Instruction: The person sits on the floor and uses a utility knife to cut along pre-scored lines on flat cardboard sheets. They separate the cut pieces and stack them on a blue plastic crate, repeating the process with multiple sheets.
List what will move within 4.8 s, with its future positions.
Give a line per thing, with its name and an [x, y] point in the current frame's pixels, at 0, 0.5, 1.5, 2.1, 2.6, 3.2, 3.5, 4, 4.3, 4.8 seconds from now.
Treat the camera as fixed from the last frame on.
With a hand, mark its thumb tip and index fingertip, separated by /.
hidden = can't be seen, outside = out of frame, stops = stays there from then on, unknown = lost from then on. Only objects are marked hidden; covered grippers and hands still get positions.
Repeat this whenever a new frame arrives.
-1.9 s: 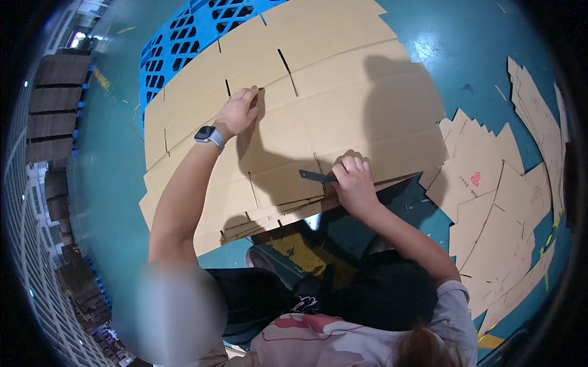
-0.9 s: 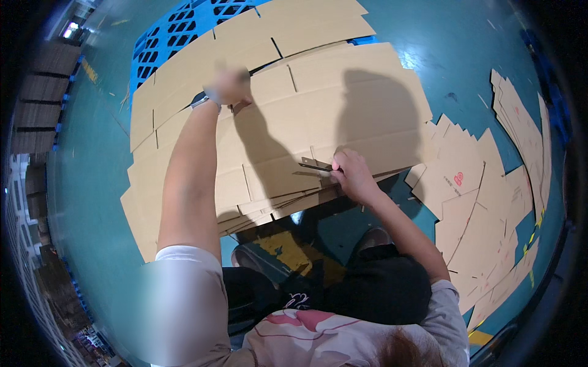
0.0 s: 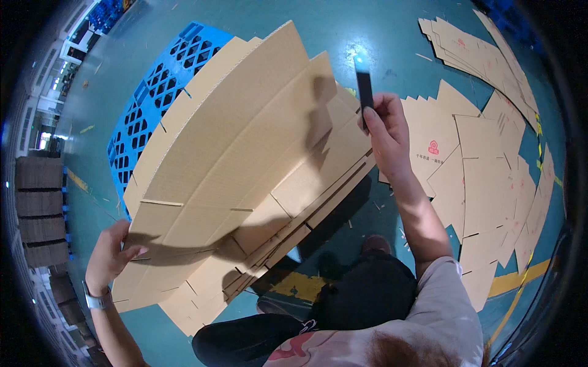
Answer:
flat metal knife blade: [365, 87] [326, 71] [359, 63] [344, 61] [342, 60] [343, 65] [349, 62] [345, 63] [346, 63] [347, 69]
slotted brown cardboard sheet: [230, 174] [240, 167] [246, 168] [250, 169] stops
left hand: [145, 250]/[136, 234] [250, 106]/[240, 98] [255, 104]/[230, 107] [255, 107]/[225, 112] [248, 110]/[235, 101] [252, 110]/[237, 104] [252, 110]/[239, 101] [254, 106]/[234, 108] [251, 108]/[239, 104] [254, 108]/[240, 102]
right hand: [364, 112]/[365, 102] [334, 82]/[322, 56] [366, 81]/[360, 57] [345, 69]/[343, 56] [343, 68]/[341, 53] [342, 74]/[339, 63] [349, 75]/[346, 59] [345, 76]/[341, 60] [344, 78]/[342, 59] [344, 85]/[344, 68]

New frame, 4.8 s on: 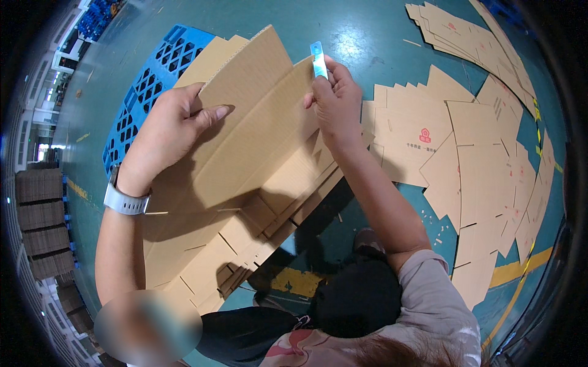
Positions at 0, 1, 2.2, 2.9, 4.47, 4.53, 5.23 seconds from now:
flat metal knife blade: [319, 61] [313, 58] [309, 75] [306, 86] [287, 37] [288, 38] [232, 150]
slotted brown cardboard sheet: [225, 174] [226, 175] [226, 176] [225, 176] [204, 182] [204, 181] [190, 191]
left hand: [223, 112]/[210, 108] [222, 114]/[212, 111] [227, 107]/[202, 117] [226, 108]/[208, 112] [182, 148]/[172, 152] [166, 163]/[157, 169] [183, 109]/[170, 115]
right hand: [316, 79]/[317, 61] [313, 71]/[313, 56] [306, 92]/[307, 79] [304, 106]/[306, 85] [307, 59]/[313, 61] [305, 56]/[312, 58] [262, 160]/[231, 134]

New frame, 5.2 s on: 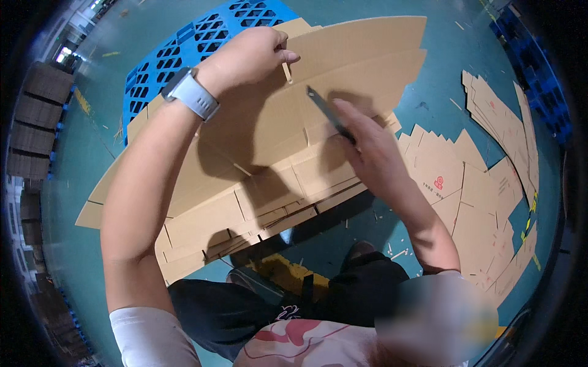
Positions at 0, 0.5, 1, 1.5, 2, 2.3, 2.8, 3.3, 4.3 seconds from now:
flat metal knife blade: [329, 114] [301, 92] [299, 91] [307, 92] [303, 91] [312, 101] [304, 96] [335, 137] [269, 101]
slotted brown cardboard sheet: [253, 133] [245, 134] [240, 132] [240, 132] [241, 134] [241, 133] [230, 140] [217, 148] [250, 128]
right hand: [347, 136]/[341, 101] [316, 117]/[307, 91] [310, 118]/[302, 89] [320, 115]/[309, 90] [318, 113]/[308, 92] [325, 127]/[316, 101] [316, 113]/[306, 92] [344, 158]/[335, 135] [276, 114]/[264, 94]

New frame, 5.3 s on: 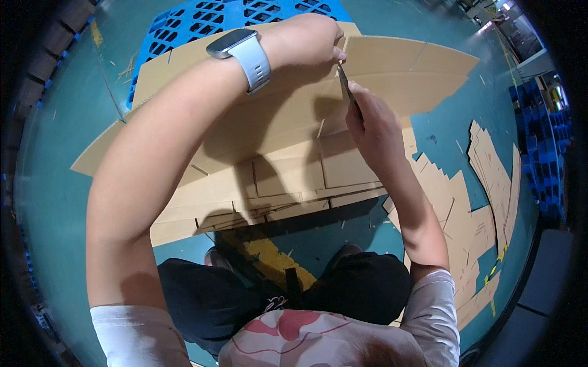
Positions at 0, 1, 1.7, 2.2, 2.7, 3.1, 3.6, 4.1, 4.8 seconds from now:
flat metal knife blade: [347, 89] [368, 136] [259, 110] [261, 103] [263, 114] [266, 103] [270, 123] [265, 106] [265, 107]
slotted brown cardboard sheet: [308, 106] [284, 111] [281, 105] [283, 102] [281, 103] [284, 104] [288, 102] [287, 100] [277, 101]
left hand: [345, 56]/[326, 48] [202, 88]/[191, 86] [252, 72]/[230, 70] [255, 71]/[243, 64] [257, 70]/[240, 64] [258, 72]/[241, 68] [255, 67]/[244, 59] [253, 65]/[242, 59] [249, 66]/[236, 65]
right hand: [353, 110]/[353, 85] [373, 155]/[370, 133] [258, 139]/[246, 115] [246, 125]/[242, 105] [256, 142]/[247, 120] [256, 126]/[245, 103] [265, 153]/[254, 127] [259, 134]/[247, 112] [254, 129]/[242, 109]

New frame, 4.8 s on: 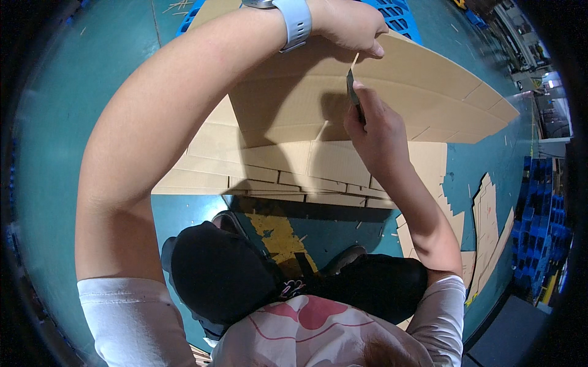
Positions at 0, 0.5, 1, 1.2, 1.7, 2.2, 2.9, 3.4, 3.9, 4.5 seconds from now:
flat metal knife blade: [354, 93] [359, 98] [363, 93] [359, 92] [356, 137] [344, 149] stops
slotted brown cardboard sheet: [390, 96] [391, 97] [393, 98] [391, 98] [389, 99] [395, 100] [399, 101] [405, 110] [407, 118] [410, 117]
left hand: [381, 53]/[364, 44] [387, 57]/[374, 44] [384, 56]/[366, 47] [384, 55]/[365, 47] [380, 55]/[364, 47] [374, 59]/[361, 53] [382, 78]/[359, 73] [401, 93]/[367, 91] [402, 96]/[361, 87] [459, 76]/[428, 78]
right hand: [354, 110]/[354, 87] [361, 127]/[365, 97] [365, 112]/[368, 91] [362, 112]/[364, 92] [358, 150]/[356, 129] [335, 108]/[340, 110] [338, 84]/[326, 107] [352, 97]/[336, 109] [279, 132]/[290, 139] [419, 115]/[420, 116]

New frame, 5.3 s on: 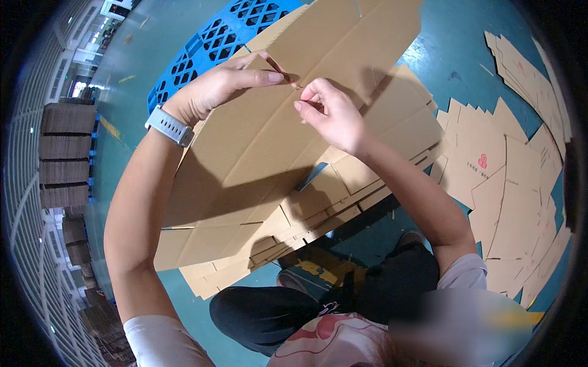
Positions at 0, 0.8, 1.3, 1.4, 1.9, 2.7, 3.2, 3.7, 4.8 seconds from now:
slotted brown cardboard sheet: [280, 147] [285, 141] [279, 168] [284, 164] [274, 158] [283, 158] [280, 167] [277, 169] [227, 129]
left hand: [281, 77]/[292, 75] [288, 79]/[290, 86] [244, 85]/[261, 83] [279, 57]/[290, 66] [314, 59]/[314, 62] [315, 61]/[320, 66] [330, 51]/[316, 64] [322, 58]/[321, 52] [183, 97]/[177, 95]
right hand: [297, 104]/[307, 103] [294, 101]/[299, 104] [329, 113]/[331, 111] [327, 90]/[329, 84] [328, 87]/[329, 78] [324, 77]/[331, 84] [327, 68]/[336, 92] [330, 74]/[336, 85] [314, 182]/[309, 177]

